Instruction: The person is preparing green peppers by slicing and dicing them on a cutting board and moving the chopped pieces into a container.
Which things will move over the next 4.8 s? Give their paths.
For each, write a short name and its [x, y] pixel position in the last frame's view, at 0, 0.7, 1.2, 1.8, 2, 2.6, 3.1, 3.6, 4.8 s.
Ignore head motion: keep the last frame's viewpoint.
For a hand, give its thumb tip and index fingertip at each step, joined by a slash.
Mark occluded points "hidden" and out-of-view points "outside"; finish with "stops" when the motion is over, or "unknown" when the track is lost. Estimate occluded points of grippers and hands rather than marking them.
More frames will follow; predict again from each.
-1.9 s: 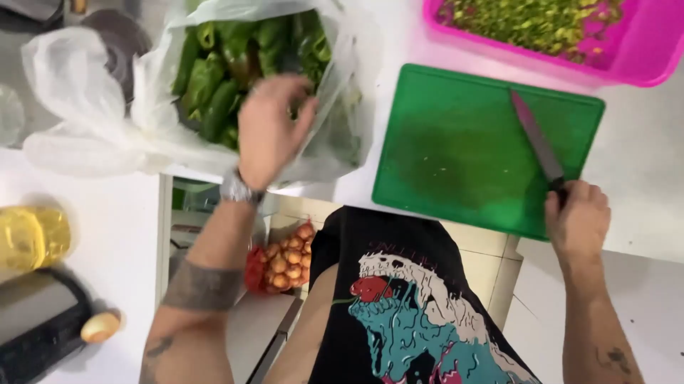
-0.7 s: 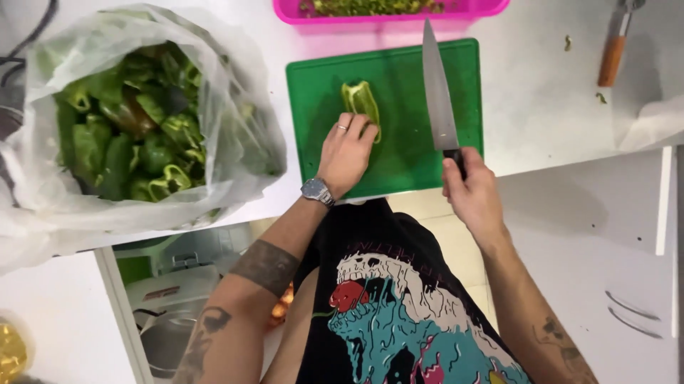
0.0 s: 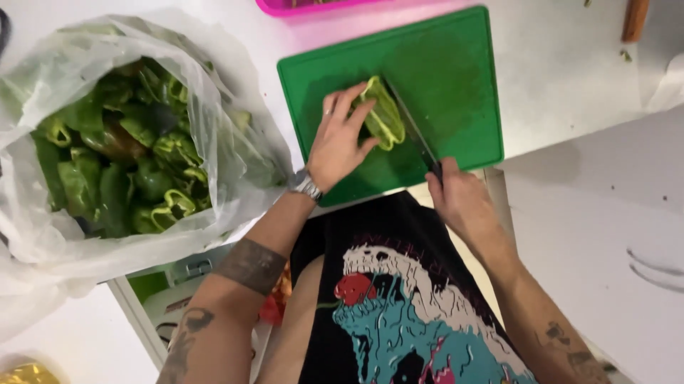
black-handled chef's knife: [416, 134] [418, 133] [421, 131] [443, 203] [451, 184] [419, 127] [422, 146] [436, 161] [440, 178]
green pepper piece: [383, 113] [400, 119] [405, 120] [407, 119] [406, 119] [403, 118] [404, 118] [402, 117] [403, 123]
left hand: [376, 142]/[374, 102] [395, 150]/[386, 98] [403, 149]/[391, 104] [399, 152]/[387, 109] [397, 152]/[386, 110] [395, 148]/[385, 110] [396, 149]/[385, 111] [391, 150]/[388, 109] [390, 150]/[385, 114]
right hand: [422, 180]/[440, 179] [425, 180]/[437, 186] [428, 178]/[443, 183] [453, 241]/[466, 252] [462, 229]/[476, 245] [425, 177]/[440, 184] [434, 190]/[449, 195] [445, 211]/[461, 224] [450, 226]/[466, 238]

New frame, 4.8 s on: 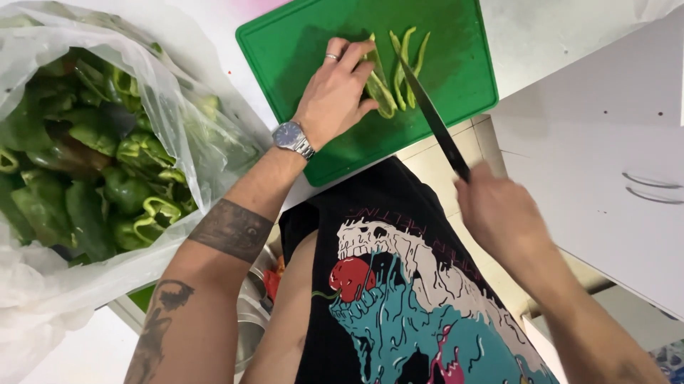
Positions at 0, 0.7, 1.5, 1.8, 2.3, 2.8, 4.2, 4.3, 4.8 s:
black-handled chef's knife: [440, 131] [395, 87] [428, 153] [410, 112] [387, 83] [441, 172] [397, 99] [390, 97] [385, 100]
left hand: [380, 110]/[368, 69] [374, 104]/[365, 61] [365, 98]/[354, 70] [370, 98]/[358, 72] [368, 95]/[355, 73] [367, 99]/[356, 77] [360, 89]/[349, 77] stops
right hand: [459, 181]/[477, 190] [411, 137]/[427, 139] [444, 190]/[461, 199] [430, 157]/[443, 168] [407, 132]/[422, 136] [463, 214]/[480, 227] [419, 152]/[440, 156] [412, 146]/[433, 152] [413, 145]/[427, 141]

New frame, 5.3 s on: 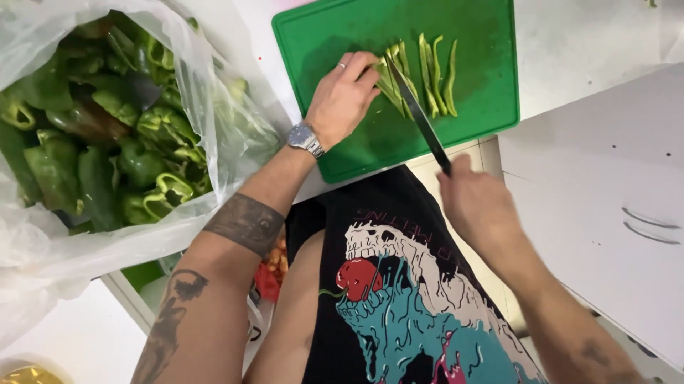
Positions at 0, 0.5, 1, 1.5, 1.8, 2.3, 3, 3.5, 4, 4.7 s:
black-handled chef's knife: [423, 125] [399, 98] [414, 123] [475, 148] [460, 126] [494, 75] [481, 31] [457, 29] [441, 29] [449, 25]
green pepper piece: [417, 78] [416, 79] [416, 79] [416, 81] [422, 77] [432, 73] [441, 57] stops
left hand: [380, 91]/[373, 80] [374, 79]/[371, 82] [363, 82]/[368, 81] [378, 91]/[376, 85] [396, 80]/[394, 78] [460, 77]/[385, 53] [453, 74]/[426, 41] [447, 64]/[424, 41] [448, 66]/[424, 44] [449, 66]/[421, 47]
right hand: [441, 173]/[457, 181] [419, 144]/[435, 145] [433, 169]/[452, 158] [484, 194]/[497, 203] [468, 175]/[480, 184] [521, 118]/[533, 121] [525, 59]/[542, 51] [506, 54]/[525, 42] [478, 53]/[490, 34] [497, 50]/[516, 31]

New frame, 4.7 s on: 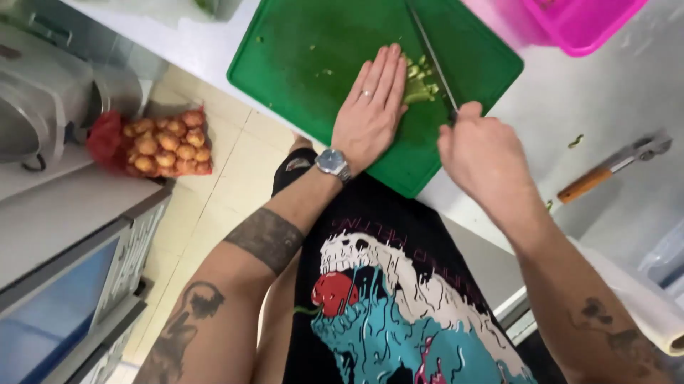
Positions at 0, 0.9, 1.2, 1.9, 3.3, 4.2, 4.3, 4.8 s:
black-handled chef's knife: [437, 69] [427, 75] [435, 89] [426, 71] [422, 71] [410, 62] [415, 62] [413, 88]
left hand: [408, 102]/[404, 59] [410, 104]/[406, 59] [412, 104]/[406, 61] [405, 105]/[394, 60] [404, 106]/[392, 61] [402, 103]/[392, 60] [407, 105]/[393, 59] [395, 110]/[384, 67]
right hand: [446, 127]/[469, 128] [426, 129]/[448, 122] [441, 146]/[462, 147] [436, 128]/[458, 129] [433, 127]/[455, 132] [410, 121]/[431, 114] [416, 109]/[436, 107] [419, 151]/[438, 151]

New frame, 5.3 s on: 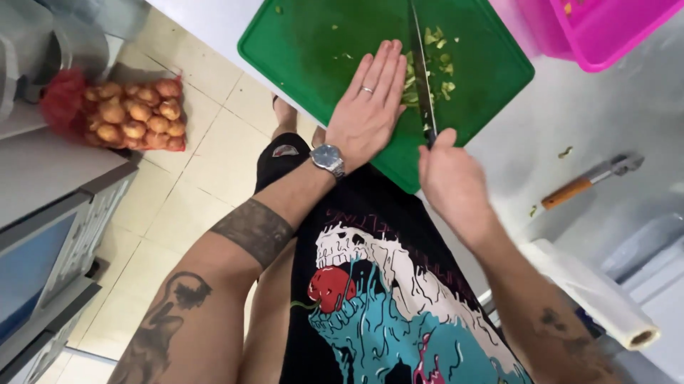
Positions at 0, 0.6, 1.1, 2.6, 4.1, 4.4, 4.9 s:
black-handled chef's knife: [423, 85] [420, 88] [422, 70] [401, 81] [387, 97] [392, 99] [388, 92]
left hand: [409, 102]/[405, 57] [408, 101]/[404, 56] [406, 104]/[399, 53] [393, 110]/[388, 65] [355, 66]/[397, 26] [357, 65]/[396, 25] [348, 48]/[393, 30]
right hand: [423, 148]/[443, 147] [421, 152]/[438, 157] [422, 132]/[443, 137] [392, 137]/[408, 140] [374, 143]/[395, 145] [382, 149]/[397, 161] [381, 140]/[399, 149]

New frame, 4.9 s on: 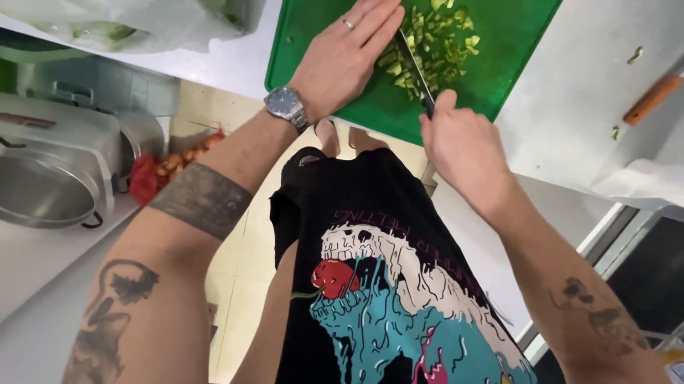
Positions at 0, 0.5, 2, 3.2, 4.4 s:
black-handled chef's knife: [415, 70] [398, 70] [430, 55] [492, 23] [502, 18]
green pepper piece: [430, 48] [430, 48] [430, 48] [463, 45] [484, 36]
left hand: [363, 45]/[401, 10] [347, 42]/[389, 11] [376, 55]/[421, 9] [430, 74]/[462, 22] [473, 60]/[487, 38]
right hand: [423, 118]/[444, 120] [401, 116]/[419, 113] [447, 99]/[468, 96] [518, 85]/[526, 95] [515, 76]/[532, 76]

